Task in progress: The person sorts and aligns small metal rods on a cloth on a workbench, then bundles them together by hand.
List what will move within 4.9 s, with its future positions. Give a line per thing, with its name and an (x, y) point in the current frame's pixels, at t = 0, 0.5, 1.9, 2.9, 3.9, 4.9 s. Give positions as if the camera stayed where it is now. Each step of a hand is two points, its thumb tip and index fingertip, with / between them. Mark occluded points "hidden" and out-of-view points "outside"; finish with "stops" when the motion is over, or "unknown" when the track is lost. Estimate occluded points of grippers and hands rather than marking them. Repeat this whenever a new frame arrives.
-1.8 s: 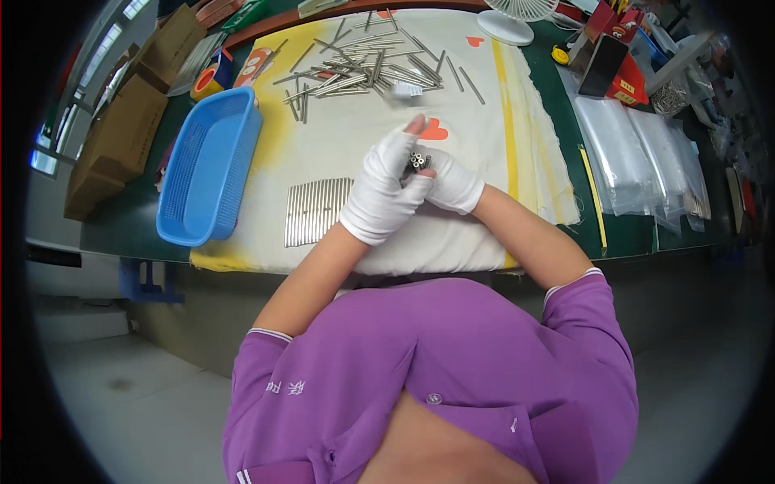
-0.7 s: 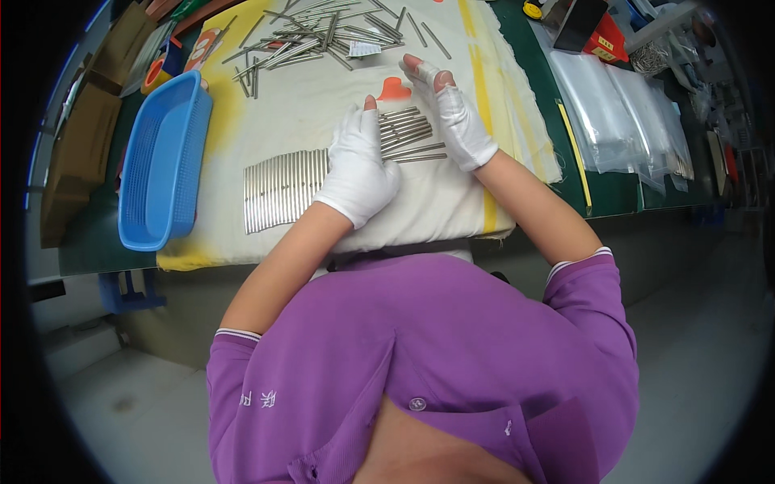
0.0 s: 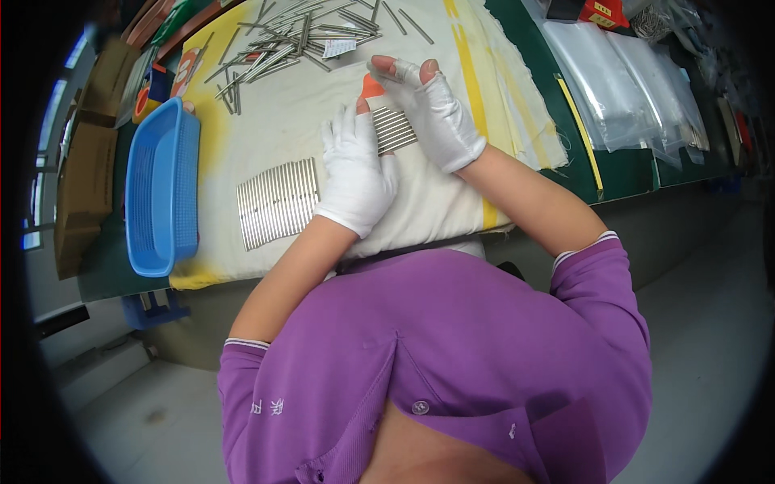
small bunch of metal rods: (385, 131) (380, 108) (376, 146) (368, 133) (366, 178) (341, 186)
left hand: (387, 154)/(364, 101) (374, 119)/(352, 78) (240, 215)/(215, 185) (240, 219)/(222, 191) (245, 216)/(228, 190) (249, 213)/(235, 190)
right hand: (431, 57)/(375, 61) (513, 27)/(458, 19) (385, 181)/(379, 119) (378, 146)/(362, 98) (388, 172)/(353, 185) (335, 200)/(309, 162)

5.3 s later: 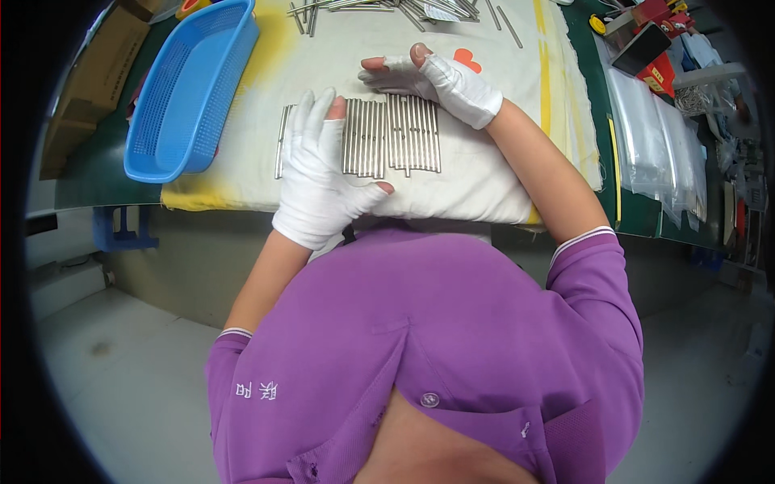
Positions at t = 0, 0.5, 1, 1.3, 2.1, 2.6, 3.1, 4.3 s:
large bunch of metal rods: (352, 137) (362, 140) (346, 136) (329, 133) (363, 134) (391, 139) (323, 148) (380, 139)
left hand: (378, 174)/(337, 94) (370, 181)/(332, 101) (302, 192)/(300, 165) (263, 186)/(258, 158) (353, 193)/(361, 158) (321, 156)/(335, 120) (232, 154)/(233, 128) (296, 152)/(293, 138)
right hand: (415, 44)/(365, 68) (422, 56)/(377, 61) (392, 236)/(343, 167) (326, 226)/(292, 163) (405, 227)/(373, 167) (457, 169)/(431, 125) (346, 166)/(313, 118) (484, 130)/(465, 125)

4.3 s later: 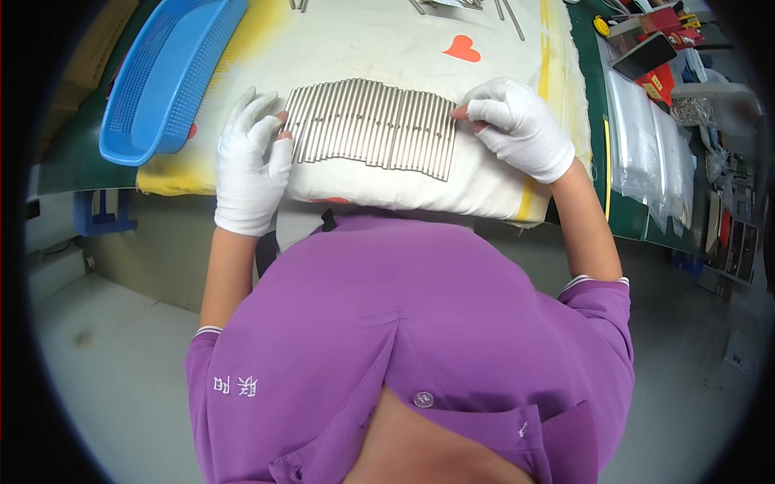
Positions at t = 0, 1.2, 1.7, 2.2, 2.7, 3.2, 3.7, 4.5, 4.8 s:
left hand: (280, 133)/(278, 118) (243, 119)/(241, 100) (245, 119)/(244, 103) (247, 119)/(245, 102) (248, 120)/(246, 103) (251, 118)/(249, 104) (252, 119)/(251, 106) stops
right hand: (480, 122)/(462, 115) (455, 131)/(438, 130) (433, 130)/(431, 130) (426, 127)/(421, 128) (420, 126)/(419, 128) (404, 120)/(398, 120) (397, 118)/(381, 118) (380, 108)/(362, 113) (365, 107)/(353, 110)

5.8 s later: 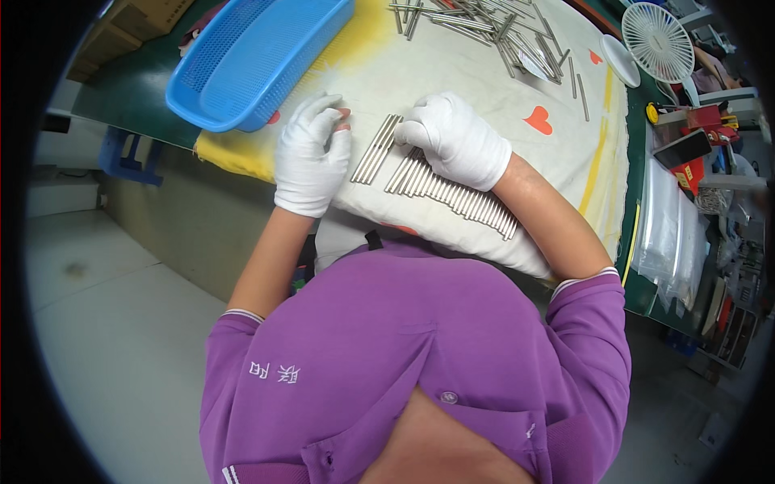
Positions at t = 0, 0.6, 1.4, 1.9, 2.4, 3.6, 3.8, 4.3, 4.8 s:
large bunch of metal rods: (434, 178) (445, 184) (437, 178) (462, 168) stops
pair of metal rods: (373, 148) (377, 132) (379, 56) (389, 48) stops
clear plastic bag: hidden hidden hidden hidden (700, 264) (697, 256) (714, 250) (593, 112) (410, 117)
left hand: (342, 128)/(342, 117) (359, 140)/(352, 128) (360, 62)/(358, 55) (408, 162)/(415, 107) (399, 162)/(403, 121) (390, 163)/(401, 132) (392, 170)/(409, 139) (486, 196)/(487, 175) (385, 124)/(395, 125)
right hand: (420, 146)/(411, 144) (413, 134)/(400, 133) (389, 142)/(385, 135) (499, 122)/(492, 108) (694, 274)/(698, 268) (693, 267)/(694, 268) (722, 274)/(723, 274) (545, 169)/(544, 145) (417, 176)/(405, 134)

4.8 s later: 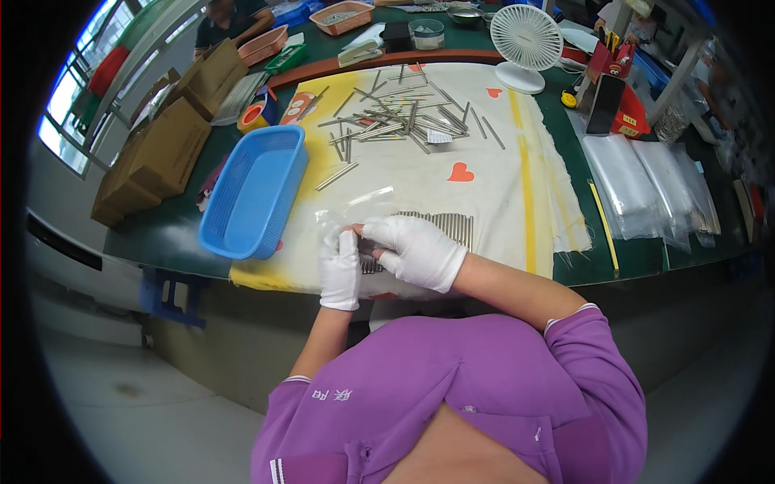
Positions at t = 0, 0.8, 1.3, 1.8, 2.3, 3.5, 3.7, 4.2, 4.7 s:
large bunch of metal rods: (421, 236) (421, 236) (421, 236) (421, 236) (421, 236) (411, 239) (413, 241) (416, 261) (417, 262)
clear plastic bag: (357, 218) (346, 232) (356, 231) (353, 237) (347, 235) (342, 190) stops
left hand: (348, 229)/(358, 227) (358, 248)/(359, 248) (365, 252)/(361, 256) (364, 256)/(364, 261) (328, 232)/(329, 225) (353, 236)/(350, 213) (395, 232)/(403, 209) (403, 245)/(410, 229) (355, 265)/(349, 244)
right hand: (376, 254)/(357, 230) (362, 258)/(352, 242) (371, 253)/(368, 245) (380, 226)/(387, 220) (359, 232)/(359, 224) (436, 238)/(427, 209) (423, 242)/(418, 211) (419, 255)/(422, 227) (490, 244)/(453, 232)

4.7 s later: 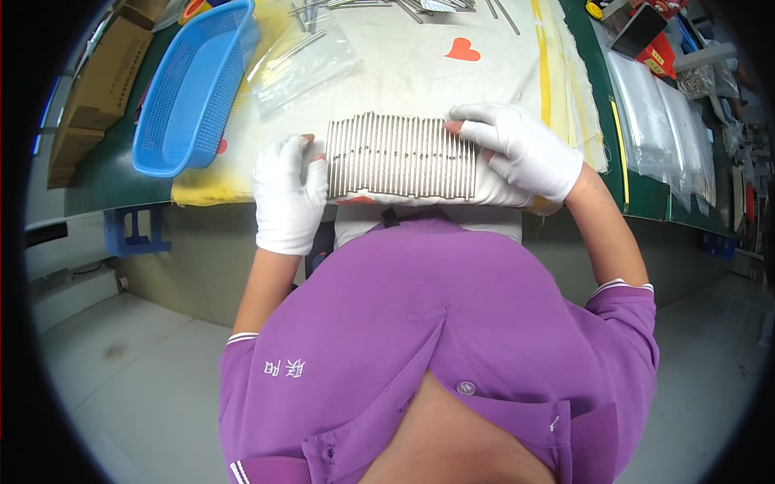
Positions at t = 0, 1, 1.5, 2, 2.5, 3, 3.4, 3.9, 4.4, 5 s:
large bunch of metal rods: (401, 156) (400, 156) (408, 176) (480, 79) (475, 81) (464, 67) (463, 72) (477, 78) (519, 66) (462, 61)
left hand: (318, 161)/(310, 135) (366, 151)/(333, 104) (366, 154)/(345, 111) (454, 132)/(433, 48) (485, 136)/(492, 59) (481, 114)/(487, 53) (481, 120)/(489, 54) (467, 93)/(470, 18) (494, 119)/(488, 52) (472, 97)/(468, 106)
right hand: (496, 142)/(451, 122) (415, 154)/(396, 140) (427, 168)/(428, 164) (441, 122)/(428, 88) (429, 125)/(423, 90) (429, 125)/(433, 80) (431, 129)/(432, 82) (436, 114)/(438, 82) (471, 80)/(488, 68) (489, 60)/(505, 13)

